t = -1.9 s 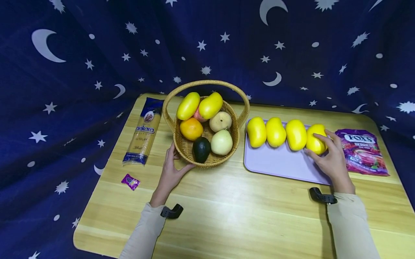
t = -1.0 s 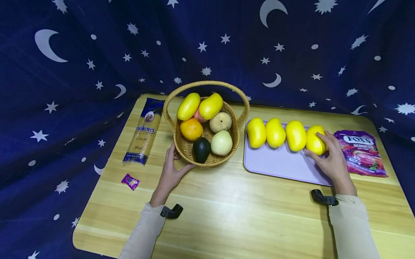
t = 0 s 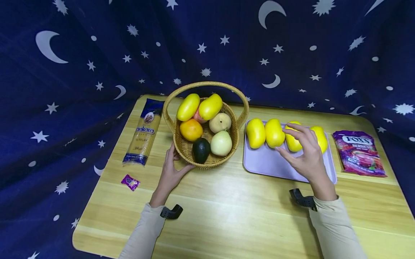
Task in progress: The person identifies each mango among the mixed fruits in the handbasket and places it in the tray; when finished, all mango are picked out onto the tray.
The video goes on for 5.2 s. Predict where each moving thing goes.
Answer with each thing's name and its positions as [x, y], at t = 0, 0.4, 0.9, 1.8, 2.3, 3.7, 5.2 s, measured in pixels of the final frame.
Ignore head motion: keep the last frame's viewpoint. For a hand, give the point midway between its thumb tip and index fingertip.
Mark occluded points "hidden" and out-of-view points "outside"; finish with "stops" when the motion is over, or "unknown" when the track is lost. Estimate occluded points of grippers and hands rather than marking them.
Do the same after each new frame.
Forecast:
yellow mango: [211, 106] [211, 106] [211, 106] [209, 107] [208, 109] [212, 120] [266, 158]
right hand: [287, 140] [241, 142] [214, 125] [206, 114] [208, 115] [216, 128] [274, 167]

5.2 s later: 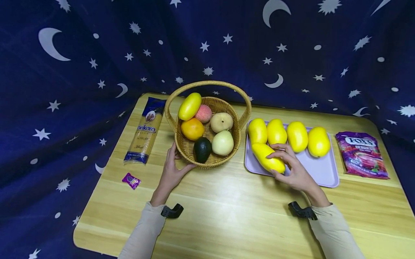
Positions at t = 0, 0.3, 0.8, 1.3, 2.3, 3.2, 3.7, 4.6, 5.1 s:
right hand: [276, 167] [274, 166] [276, 168] [275, 165] [278, 163] [244, 150] [223, 132] [192, 120] [187, 113]

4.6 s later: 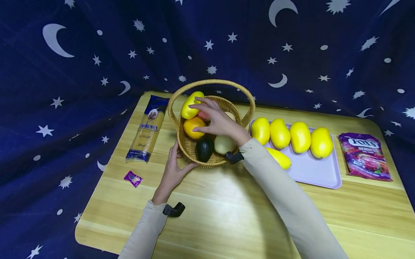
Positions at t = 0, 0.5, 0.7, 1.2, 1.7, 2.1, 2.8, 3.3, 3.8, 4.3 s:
yellow mango: [192, 105] [192, 105] [192, 106] [192, 105] [194, 107] [196, 107] [218, 125] [284, 149] [317, 163] [312, 165]
right hand: [195, 118] [190, 111] [189, 109] [190, 109] [192, 110] [196, 113] [219, 134] [286, 159] [319, 166] [314, 167]

